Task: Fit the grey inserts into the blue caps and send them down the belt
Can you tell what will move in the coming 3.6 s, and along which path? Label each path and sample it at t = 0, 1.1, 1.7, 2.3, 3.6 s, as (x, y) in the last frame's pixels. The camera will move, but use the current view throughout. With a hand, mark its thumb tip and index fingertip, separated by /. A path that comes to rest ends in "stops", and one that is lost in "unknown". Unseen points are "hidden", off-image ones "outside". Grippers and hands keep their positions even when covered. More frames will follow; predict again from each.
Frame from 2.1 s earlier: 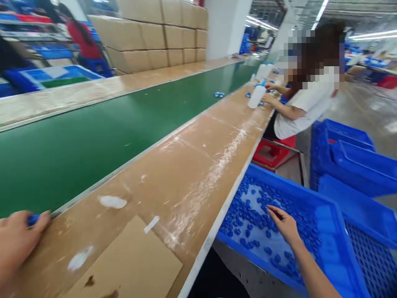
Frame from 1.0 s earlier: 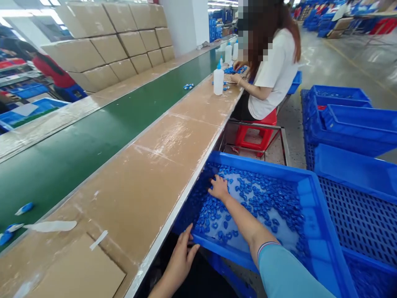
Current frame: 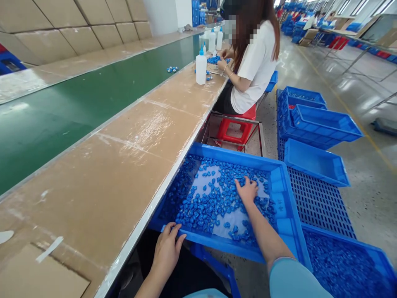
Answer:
handful of blue caps: hidden (194, 198) (209, 186) (123, 185) (94, 203)
left hand: (180, 233)/(182, 226) (192, 189)/(184, 191) (206, 184)/(204, 178) (105, 184)/(104, 179) (186, 202)/(187, 194)
right hand: (236, 180)/(244, 178) (193, 191)/(188, 194) (213, 185)/(208, 184) (116, 180)/(110, 183) (203, 172)/(207, 170)

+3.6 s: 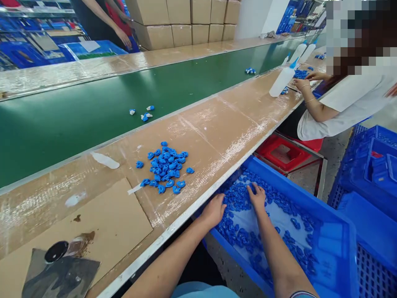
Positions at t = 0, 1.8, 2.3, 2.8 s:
handful of blue caps: hidden hidden (250, 204) (176, 151)

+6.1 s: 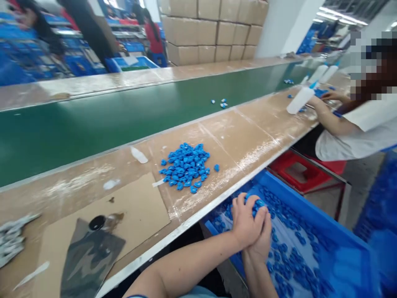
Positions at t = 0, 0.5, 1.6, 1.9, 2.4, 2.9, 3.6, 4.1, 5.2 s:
handful of blue caps: (256, 207) (202, 156) hidden hidden hidden hidden hidden hidden hidden
blue cap: hidden hidden hidden hidden hidden hidden (97, 224) (98, 225) (76, 269)
grey insert: hidden hidden hidden hidden hidden hidden outside (15, 294) outside
left hand: (260, 207)/(258, 198) (207, 158)/(206, 152) (195, 200)/(181, 177) (187, 207)/(170, 182) (159, 275)/(159, 243) outside (30, 282)/(66, 258) (58, 273)/(75, 254) (65, 280)/(71, 259)

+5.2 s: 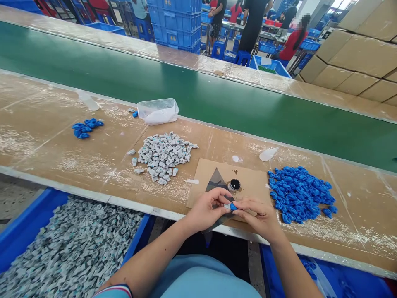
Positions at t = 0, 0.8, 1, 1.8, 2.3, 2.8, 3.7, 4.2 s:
blue cap: (233, 207) (224, 150) stops
grey insert: (227, 206) (221, 149) (222, 149) (226, 150) stops
blue cap: hidden (286, 216) (289, 218) (258, 197) (241, 186) (241, 186) (234, 201) (221, 160)
grey insert: hidden hidden hidden (181, 168) (220, 194) (223, 193) (229, 202) (217, 161)
left hand: (232, 210)/(231, 197) (221, 151)/(224, 149) (213, 155)/(219, 151) (185, 172)/(190, 170) (227, 195)/(223, 192) (228, 197)/(225, 191) (235, 205)/(233, 196) (219, 163)/(221, 159)
right hand: (235, 212)/(231, 206) (284, 218)/(281, 215) (283, 219)/(280, 211) (256, 199)/(254, 194) (244, 189)/(240, 184) (243, 190)/(241, 185) (236, 207)/(233, 203) (274, 193)/(272, 193)

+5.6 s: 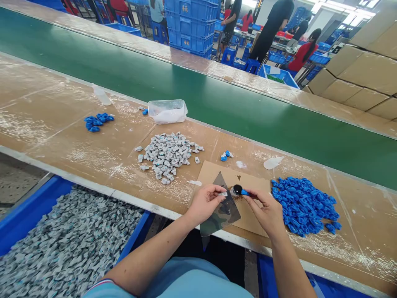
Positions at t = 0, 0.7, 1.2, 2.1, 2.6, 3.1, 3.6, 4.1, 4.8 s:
blue cap: (244, 192) (238, 203) (241, 197) (238, 170) stops
grey insert: (223, 195) (232, 203) (235, 197) (240, 167) stops
blue cap: hidden hidden hidden (276, 214) (264, 206) (250, 195) (244, 192) (246, 194) (234, 207)
grey insert: (197, 160) (197, 160) (197, 160) (196, 158) (207, 169) (221, 195) (220, 195) (223, 196) (229, 206)
left hand: (227, 198)/(225, 192) (237, 206)/(236, 197) (238, 197)/(236, 190) (195, 164)/(200, 163) (205, 172)/(210, 167) (225, 195)/(225, 190) (226, 198)/(225, 191) (228, 199)/(226, 193) (231, 209)/(233, 201)
right hand: (246, 195)/(242, 190) (240, 206)/(236, 202) (250, 208)/(247, 200) (273, 213)/(272, 211) (265, 209)/(262, 204) (250, 199)/(247, 193) (246, 195)/(241, 190) (246, 198)/(243, 192) (236, 212)/(232, 208)

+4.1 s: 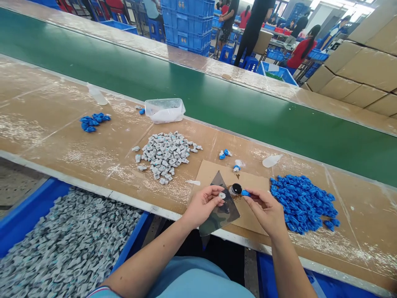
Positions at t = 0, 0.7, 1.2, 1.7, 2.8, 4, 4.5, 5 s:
blue cap: (245, 193) (233, 206) (236, 208) (219, 156) (219, 146) stops
grey insert: (221, 195) (228, 205) (231, 207) (216, 156) (216, 147) stops
blue cap: hidden hidden hidden (283, 217) (256, 200) (225, 210) (247, 193) (244, 191)
grey insert: hidden hidden hidden hidden (212, 186) (213, 187) (217, 191) (218, 192)
left hand: (227, 198)/(225, 192) (231, 209)/(233, 200) (236, 212)/(234, 200) (220, 161)/(221, 157) (215, 187)/(215, 183) (215, 186)/(213, 183) (219, 192)/(220, 190) (218, 193)/(221, 190)
right hand: (246, 197)/(243, 191) (235, 211)/(231, 207) (235, 211)/(232, 207) (288, 216)/(286, 218) (257, 203)/(253, 198) (224, 213)/(221, 207) (246, 195)/(243, 190) (245, 194)/(241, 187)

